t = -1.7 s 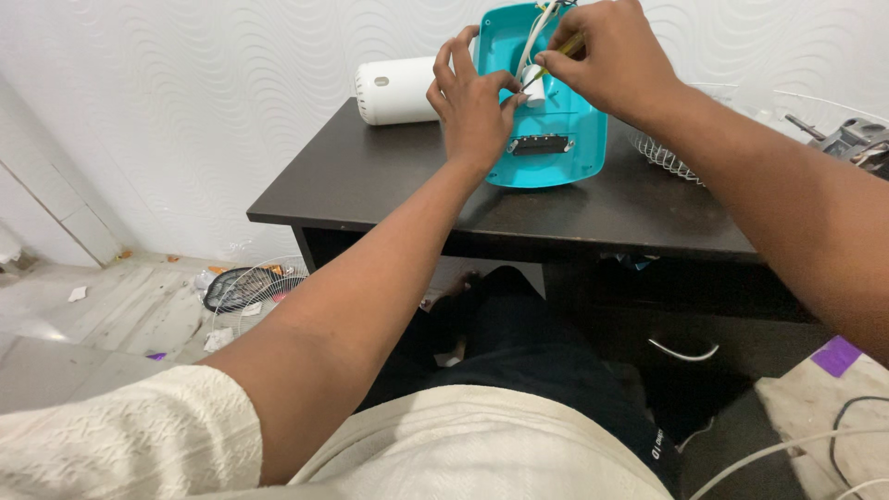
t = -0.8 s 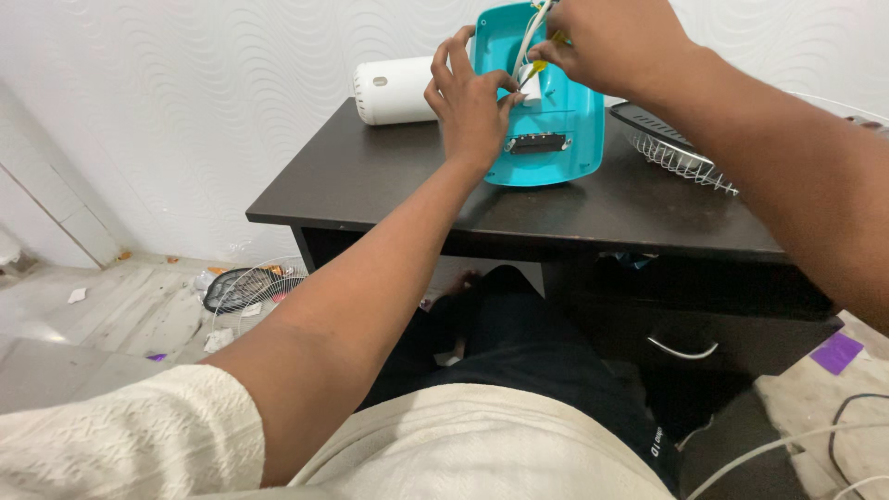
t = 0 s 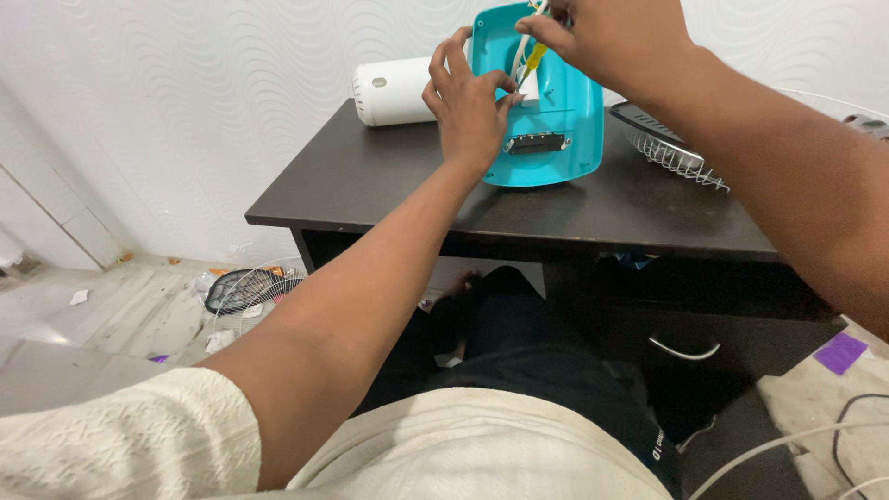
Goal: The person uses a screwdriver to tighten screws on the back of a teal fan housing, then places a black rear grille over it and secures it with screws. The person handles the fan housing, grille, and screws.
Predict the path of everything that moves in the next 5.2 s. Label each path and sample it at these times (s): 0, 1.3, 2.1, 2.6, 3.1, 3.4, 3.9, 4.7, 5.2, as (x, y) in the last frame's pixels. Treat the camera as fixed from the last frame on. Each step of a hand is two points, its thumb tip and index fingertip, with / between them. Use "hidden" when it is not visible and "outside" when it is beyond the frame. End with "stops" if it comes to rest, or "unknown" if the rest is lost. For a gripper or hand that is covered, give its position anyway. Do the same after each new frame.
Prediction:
right hand: (530, 35)/(562, 23) (548, 35)/(554, 24) (535, 23)/(552, 14) (539, 32)/(556, 27) (536, 24)/(551, 17) (554, 33)/(558, 23) (543, 38)/(584, 50) (542, 46)/(576, 42) (545, 30)/(560, 8)

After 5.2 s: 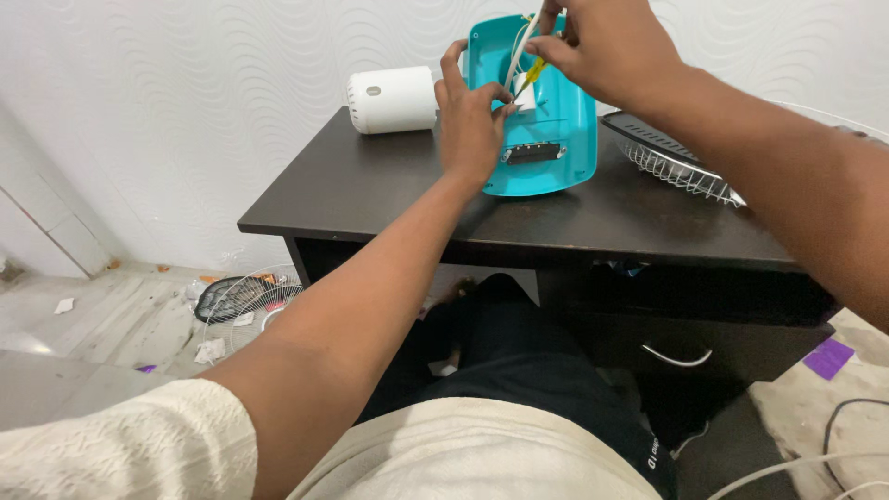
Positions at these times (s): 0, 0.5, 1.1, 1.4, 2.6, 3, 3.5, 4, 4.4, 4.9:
yellow screwdriver: (535, 71) (533, 72) (536, 73) (528, 65) (534, 80) (518, 87) (520, 85) (523, 86) (534, 91) (597, 118)
left hand: (510, 113)/(507, 105) (511, 113)/(505, 105) (513, 112)/(504, 107) (512, 114)/(504, 108) (511, 112)/(505, 105) (507, 111)/(503, 103) (506, 110)/(500, 104) (505, 111)/(497, 103) (504, 110)/(497, 102) (513, 81)/(512, 54)
right hand: (536, 44)/(551, 23) (547, 57)/(562, 46) (534, 40)/(562, 51) (542, 50)/(543, 38) (546, 89)/(553, 71) (530, 84)/(544, 71) (527, 79)/(546, 71) (529, 78)/(548, 69) (534, 77)/(547, 98) (607, 121)/(601, 149)

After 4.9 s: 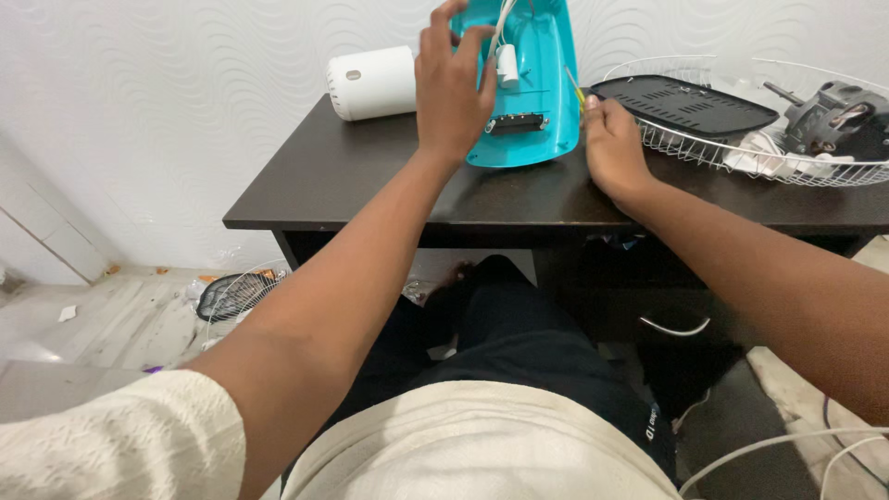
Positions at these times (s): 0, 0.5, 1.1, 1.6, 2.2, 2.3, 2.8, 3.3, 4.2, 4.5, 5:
yellow screwdriver: (579, 94) (594, 109) (588, 111) (584, 110) (581, 108) (584, 107) (595, 101) (675, 62) (745, 72) (764, 67) (785, 63)
black vented cover plate: (683, 104) (683, 104) (683, 104) (683, 104) (683, 104) (683, 104) (683, 104) (683, 104) (678, 107) (690, 102) (705, 98)
left hand: (493, 60)/(489, 33) (501, 35)/(503, 34) (505, 85)/(493, 50) (496, 96)/(492, 48) (508, 91)/(498, 44) (508, 77)/(496, 33) (489, 96)/(476, 66) (482, 108)/(473, 70) (568, 170)/(577, 141) (580, 181)/(590, 155) (576, 186)/(582, 163)
right hand: (590, 96)/(585, 125) (569, 135)/(585, 139) (562, 140)/(580, 139) (556, 140)/(579, 139) (560, 145)/(571, 133) (563, 143)/(571, 130) (586, 100)/(576, 124) (662, 80)/(681, 73) (742, 101)/(760, 100) (757, 99)/(775, 99) (783, 97)/(805, 104)

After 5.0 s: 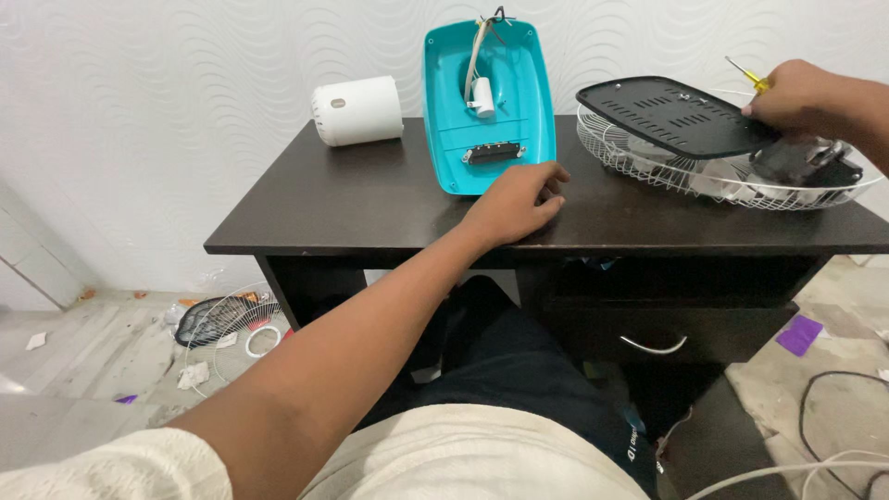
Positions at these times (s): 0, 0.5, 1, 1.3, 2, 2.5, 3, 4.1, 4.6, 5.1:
yellow screwdriver: (754, 79) (747, 86) (670, 65) (601, 90) (532, 102) (530, 112) (537, 110) (570, 122) (562, 130) (574, 99)
black vented cover plate: (676, 117) (676, 147) (616, 151) (583, 158) (520, 157) (521, 163) (520, 160) (520, 177) stops
left hand: (556, 203)/(561, 180) (553, 113)/(578, 139) (528, 139)/(540, 141) (503, 147)/(512, 144) (453, 148)/(463, 148) (456, 150)/(466, 149) (453, 150)/(463, 152) (456, 158)/(463, 161) stops
right hand: (754, 111)/(775, 117) (738, 119)/(749, 117) (651, 107)/(652, 95) (586, 127)/(589, 113) (529, 131)/(532, 121) (525, 139)/(521, 131) (534, 138)/(532, 130) (570, 141)/(573, 124) (570, 150)/(570, 142) (569, 119)/(582, 92)

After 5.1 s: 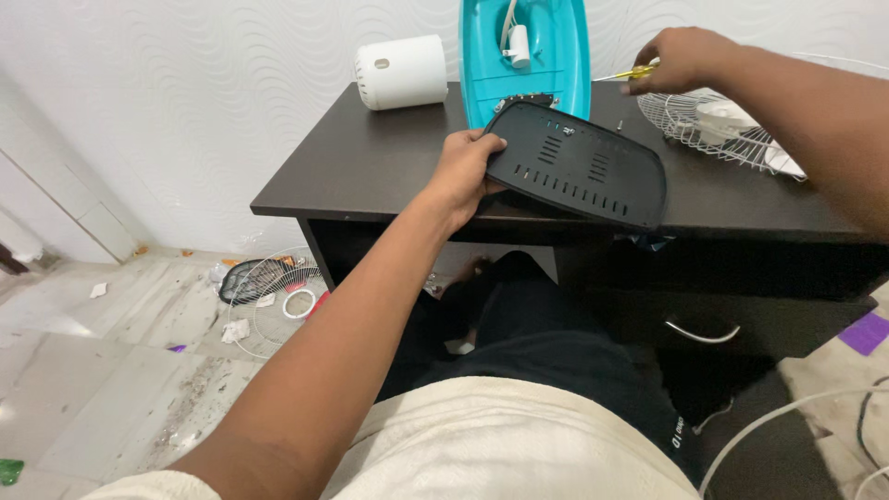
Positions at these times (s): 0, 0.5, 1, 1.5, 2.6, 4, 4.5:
yellow screwdriver: (633, 72) (608, 131) (571, 125) (576, 116) (576, 147) (565, 173) (565, 173)
black vented cover plate: (575, 164) (579, 181) (551, 154) (550, 153) (541, 183) stops
small silver screw: hidden hidden hidden hidden (518, 148) (584, 121) (653, 87)
left hand: (502, 138)/(512, 142) (502, 161)/(510, 166) (485, 141)/(487, 145) (485, 143)/(489, 141) (517, 153)/(527, 145) (587, 118)/(587, 75) (517, 111)/(514, 87)
right hand: (626, 95)/(642, 64) (593, 150)/(604, 153) (564, 137)/(565, 124) (565, 131)/(567, 119) (558, 168)/(568, 143) (592, 129)/(595, 123) (659, 75)/(659, 71)

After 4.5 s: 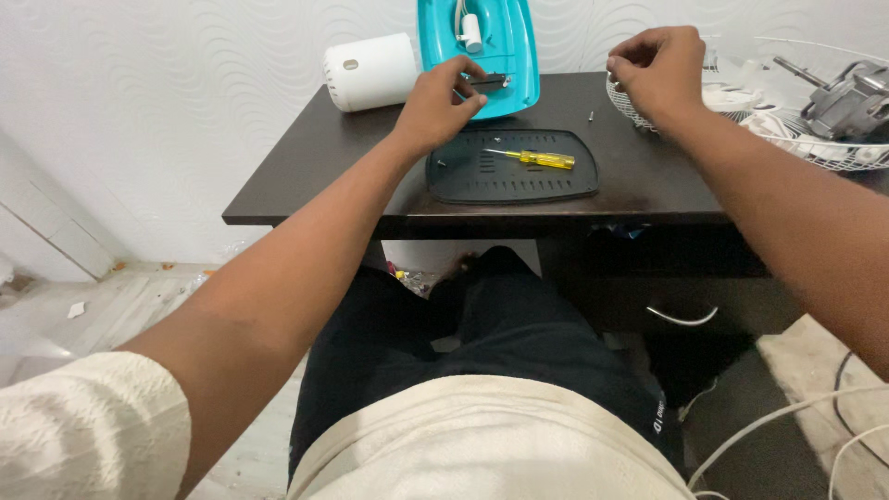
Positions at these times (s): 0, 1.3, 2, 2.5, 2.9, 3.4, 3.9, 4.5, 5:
small silver screw: (610, 75) (590, 117) hidden hidden hidden (589, 124) (589, 124) (589, 124) hidden
small silver screw: (497, 139) (497, 139) (493, 139) (505, 118) (515, 99) (552, 83) (598, 117) (600, 129) hidden
left hand: (481, 101)/(477, 78) (435, 104)/(432, 93) (448, 121)/(448, 110) (477, 116)/(481, 108) (512, 91)/(509, 94) (550, 79)/(537, 72) (536, 90)/(529, 74) (498, 105)/(495, 92) (438, 113)/(435, 110)
right hand: (612, 63)/(612, 59) (592, 122)/(595, 105) (496, 142)/(504, 132) (498, 134)/(504, 131) (517, 98)/(521, 97) (555, 86)/(557, 81) (603, 119)/(603, 107) (608, 136)/(603, 120) (522, 130)/(523, 121)

